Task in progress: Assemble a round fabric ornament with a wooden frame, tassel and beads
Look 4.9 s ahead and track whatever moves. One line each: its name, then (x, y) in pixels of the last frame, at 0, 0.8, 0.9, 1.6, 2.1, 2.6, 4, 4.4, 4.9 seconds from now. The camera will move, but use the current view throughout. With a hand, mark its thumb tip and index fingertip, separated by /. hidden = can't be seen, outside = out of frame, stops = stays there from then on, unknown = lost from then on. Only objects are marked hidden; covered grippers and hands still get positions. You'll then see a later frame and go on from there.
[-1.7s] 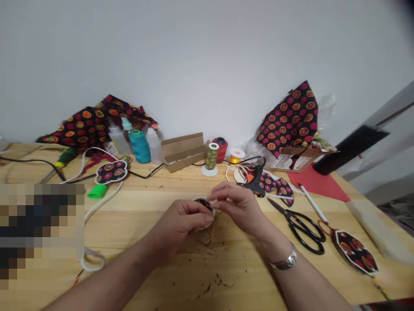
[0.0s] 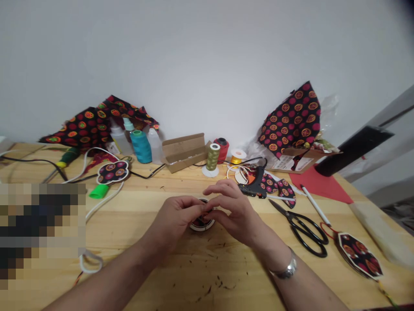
thin olive-green cord: (207, 210) (210, 221) (209, 222) (209, 223) (210, 217) (209, 209) (207, 215) (208, 215) (210, 212)
left hand: (212, 207)/(212, 213) (214, 221)/(212, 229) (214, 218)/(213, 226) (214, 221)/(215, 229) (215, 216)/(211, 225) (212, 215)/(212, 224) (214, 213)/(213, 220) (216, 214)/(214, 222) (213, 212)/(211, 220)
right hand: (207, 212)/(204, 212) (208, 225)/(212, 220) (209, 223)/(210, 215) (209, 226)/(208, 217) (208, 217)/(206, 208) (211, 203)/(214, 210) (208, 210)/(209, 212) (208, 213)/(205, 210) (207, 211)/(210, 213)

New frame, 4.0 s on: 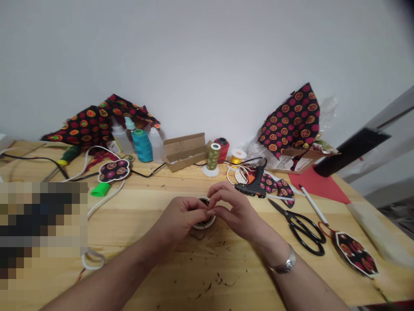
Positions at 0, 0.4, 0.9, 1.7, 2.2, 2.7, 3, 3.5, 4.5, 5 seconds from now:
thin olive-green cord: (208, 213) (209, 213) (211, 211) (210, 204) (209, 198) (206, 204) (207, 205) (209, 205) (206, 201) (207, 200)
left hand: (215, 212)/(214, 218) (217, 213)/(214, 220) (214, 211)/(211, 219) (209, 208)/(210, 216) (207, 202)/(207, 207) (209, 203)/(208, 210) (212, 205)/(211, 212) (214, 205)/(211, 213) (204, 205)/(209, 210) (202, 206)/(205, 209)
right hand: (209, 209)/(210, 211) (208, 212)/(206, 208) (208, 209)/(211, 212) (212, 200)/(215, 210) (218, 193)/(214, 194) (211, 202)/(206, 208) (211, 203)/(209, 207) (209, 203)/(205, 195) (212, 201)/(207, 205) (212, 202)/(208, 210)

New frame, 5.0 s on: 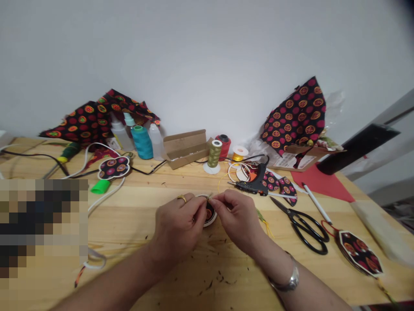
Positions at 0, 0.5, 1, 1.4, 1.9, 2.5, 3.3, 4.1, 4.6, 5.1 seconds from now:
left hand: (202, 204)/(206, 207) (203, 205)/(207, 207) (202, 206)/(206, 210) (203, 205)/(207, 208) (204, 204)/(209, 209) (206, 196)/(207, 199) (210, 199)/(212, 204) (210, 196)/(210, 198) stops
right hand: (213, 200)/(209, 207) (214, 203)/(214, 210) (216, 206)/(214, 212) (217, 206)/(213, 211) (214, 199)/(215, 211) (213, 198)/(211, 198) (213, 197)/(213, 197) (216, 196)/(208, 196) (212, 196)/(207, 197) (208, 198)/(211, 205)

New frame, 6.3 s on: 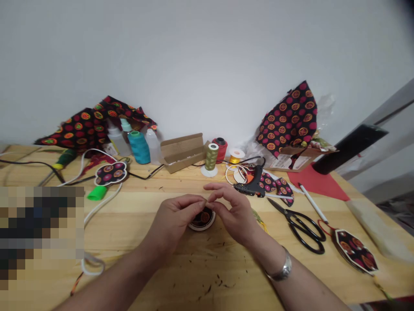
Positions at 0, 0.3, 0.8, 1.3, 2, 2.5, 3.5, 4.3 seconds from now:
left hand: (208, 203)/(212, 202) (207, 204)/(212, 205) (208, 204)/(212, 207) (204, 197)/(205, 199) (206, 202)/(210, 203) stops
right hand: (210, 201)/(209, 206) (209, 201)/(211, 204) (209, 210)/(200, 213) (216, 194)/(213, 193) (208, 201)/(209, 191) (208, 200)/(206, 198) (208, 202)/(203, 200) (208, 202)/(202, 202)

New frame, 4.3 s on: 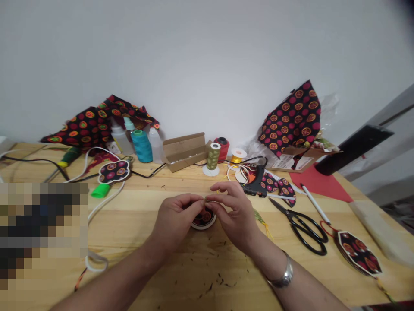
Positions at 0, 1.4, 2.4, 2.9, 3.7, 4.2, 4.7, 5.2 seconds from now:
right hand: (210, 201)/(204, 201) (214, 201)/(208, 206) (214, 201)/(207, 204) (214, 205)/(207, 204) (214, 200)/(211, 206) (221, 202)/(207, 206) (214, 200)/(211, 205) (218, 198)/(211, 204)

